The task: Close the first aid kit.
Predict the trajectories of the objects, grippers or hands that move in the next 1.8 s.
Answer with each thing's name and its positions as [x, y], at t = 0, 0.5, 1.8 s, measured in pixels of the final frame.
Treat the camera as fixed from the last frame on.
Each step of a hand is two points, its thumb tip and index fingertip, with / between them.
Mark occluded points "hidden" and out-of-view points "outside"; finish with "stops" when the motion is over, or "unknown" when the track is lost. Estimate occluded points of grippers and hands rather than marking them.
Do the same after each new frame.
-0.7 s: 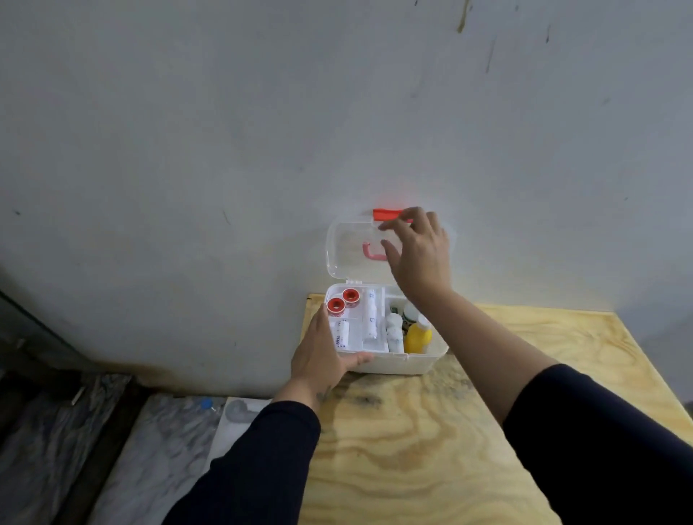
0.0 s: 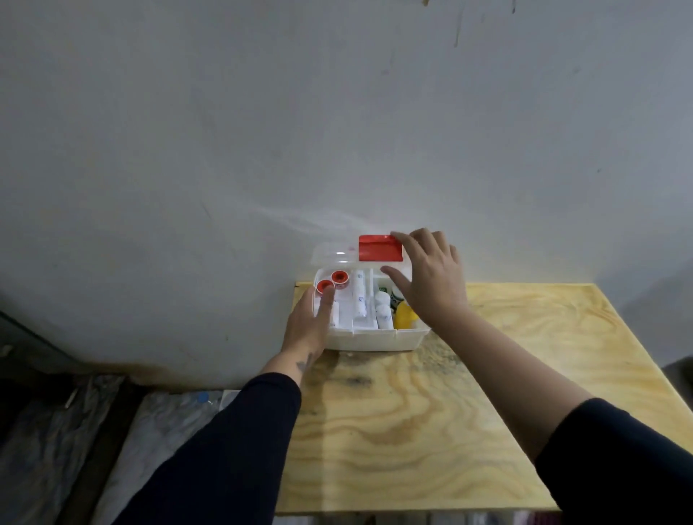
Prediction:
clear first aid kit lid with red handle and latch: [366, 253] [370, 282] [371, 296]
left hand: [335, 285]/[325, 283] [317, 284]/[303, 266] [331, 304]/[313, 276]
right hand: [385, 267]/[398, 235] [389, 315]/[398, 281] [385, 335]/[425, 281]

